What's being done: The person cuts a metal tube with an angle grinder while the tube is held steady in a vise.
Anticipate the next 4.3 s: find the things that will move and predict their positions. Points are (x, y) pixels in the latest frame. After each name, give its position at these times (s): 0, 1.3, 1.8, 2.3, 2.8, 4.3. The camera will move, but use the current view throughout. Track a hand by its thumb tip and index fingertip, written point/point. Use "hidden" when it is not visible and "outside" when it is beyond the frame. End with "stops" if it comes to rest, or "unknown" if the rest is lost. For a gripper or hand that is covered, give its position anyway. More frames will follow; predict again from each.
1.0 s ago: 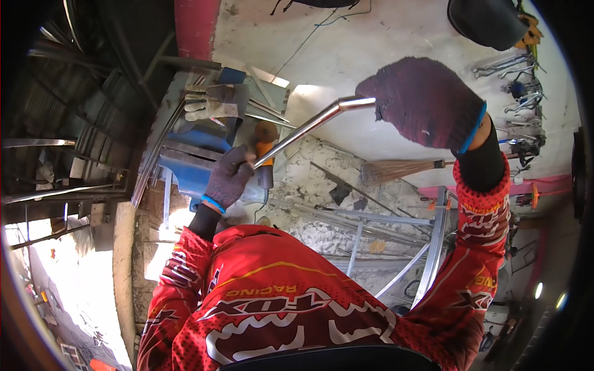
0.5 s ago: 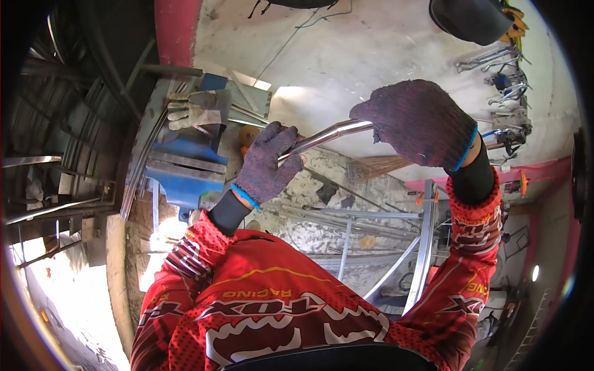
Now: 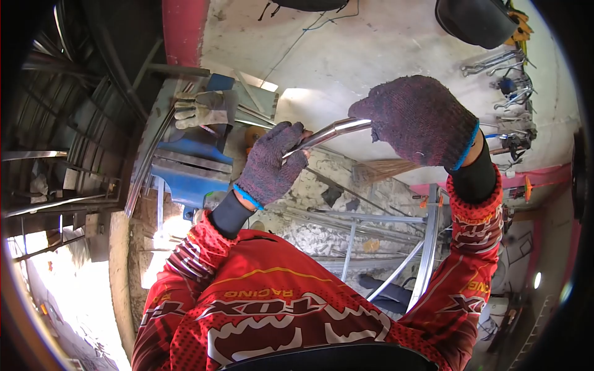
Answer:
bent shiny metal tube: (329, 132) (327, 132) (328, 132) (318, 122) (310, 116) (311, 121)
left hand: (305, 154)/(305, 132) (303, 156)/(302, 136) (305, 157)/(302, 136) (275, 158)/(268, 134) (288, 148)/(284, 130) (286, 153)/(284, 132)
right hand: (383, 125)/(362, 115) (381, 133)/(361, 122) (381, 134)/(362, 123) (372, 113)/(368, 101) (356, 111)/(353, 97) (368, 120)/(364, 111)

